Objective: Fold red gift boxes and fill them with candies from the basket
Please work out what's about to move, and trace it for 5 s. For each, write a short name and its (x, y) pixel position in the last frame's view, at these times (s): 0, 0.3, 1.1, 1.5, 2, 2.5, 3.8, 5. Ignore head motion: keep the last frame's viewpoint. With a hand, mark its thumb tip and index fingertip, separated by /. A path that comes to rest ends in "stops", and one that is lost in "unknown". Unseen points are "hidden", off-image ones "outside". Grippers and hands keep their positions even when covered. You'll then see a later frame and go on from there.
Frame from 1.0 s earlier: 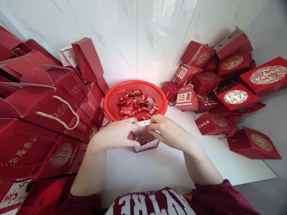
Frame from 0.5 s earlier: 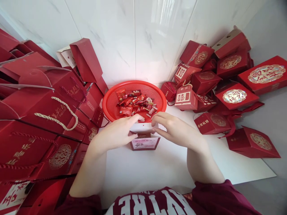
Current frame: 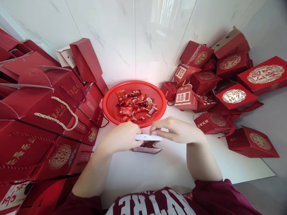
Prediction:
red gift box with pink front: (148, 144) (146, 141) (146, 141) (146, 141) (146, 141) (146, 141) (147, 138) (145, 142)
red candy with white patterned ends: (152, 111) (152, 111) (148, 106) (146, 103) (138, 120) (140, 117) hidden hidden
left hand: (141, 140)/(136, 144) (140, 132)/(135, 137) (149, 125)/(137, 134) (128, 107)/(129, 112) (140, 118)/(139, 123) (144, 122)/(137, 125) (144, 141)/(147, 133) (136, 144)/(130, 149)
right hand: (153, 133)/(153, 136) (152, 107)/(148, 109) unknown

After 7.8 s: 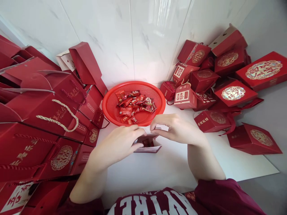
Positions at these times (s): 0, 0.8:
left hand: (144, 143)/(148, 137) (142, 136)/(141, 139)
right hand: (154, 131)/(152, 132) (151, 132)/(153, 140)

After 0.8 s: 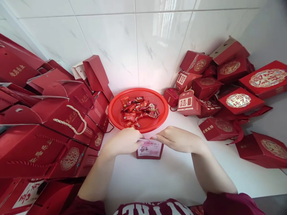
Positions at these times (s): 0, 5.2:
red gift box with pink front: (150, 147) (31, 97)
left hand: (145, 141)/(144, 144) outside
right hand: (154, 137)/(156, 146) (167, 133)/(164, 132)

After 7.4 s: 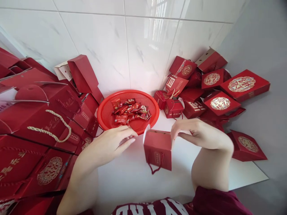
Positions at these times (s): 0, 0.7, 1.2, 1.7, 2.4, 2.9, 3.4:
small red gift box with cord handles: (158, 149) (137, 164) (137, 163) (138, 166) (140, 166) (141, 173) (139, 165)
left hand: (134, 139)/(138, 139) (130, 147)/(128, 153) (128, 155)/(129, 144) (129, 159)/(135, 151) (130, 161)/(133, 150) (130, 160)/(133, 148) (144, 189)/(125, 144)
right hand: (176, 133)/(173, 140) (157, 175)/(158, 174) (151, 158)/(151, 158) (148, 162)/(143, 149) (141, 151)/(140, 151) (148, 193)/(136, 150) (143, 187)/(138, 144)

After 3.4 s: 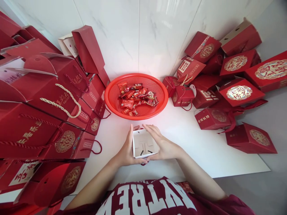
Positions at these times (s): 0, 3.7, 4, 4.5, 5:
small red gift box with cord handles: (145, 144) (141, 134) stops
left hand: (147, 165)/(130, 125) (139, 150)/(131, 120) (138, 148)/(132, 120) stops
right hand: (147, 162)/(144, 126) (143, 94)/(141, 97) (135, 88)/(136, 87) (133, 92)/(132, 93) (129, 96)/(130, 94)

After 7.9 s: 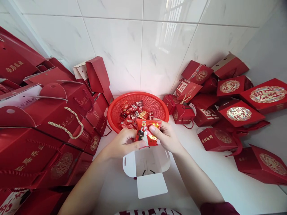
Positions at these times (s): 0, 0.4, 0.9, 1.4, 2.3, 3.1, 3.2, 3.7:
red candy packet with wedding couple: (148, 132) (142, 128) (141, 128) (142, 127) (144, 135) (148, 138) (145, 139) (143, 139)
left hand: (146, 142)/(144, 146) (141, 135)/(136, 144) (145, 137)/(144, 139) (144, 135)/(146, 133) (145, 135)/(147, 133) (146, 140)/(147, 134) (142, 133)/(142, 133) (142, 134)/(138, 136)
right hand: (150, 127)/(146, 131) (144, 134)/(154, 141) (143, 135)/(151, 143) (145, 134)/(154, 145) (146, 136)/(155, 144) (150, 137)/(160, 146) (148, 138)/(158, 146) (146, 136)/(151, 141)

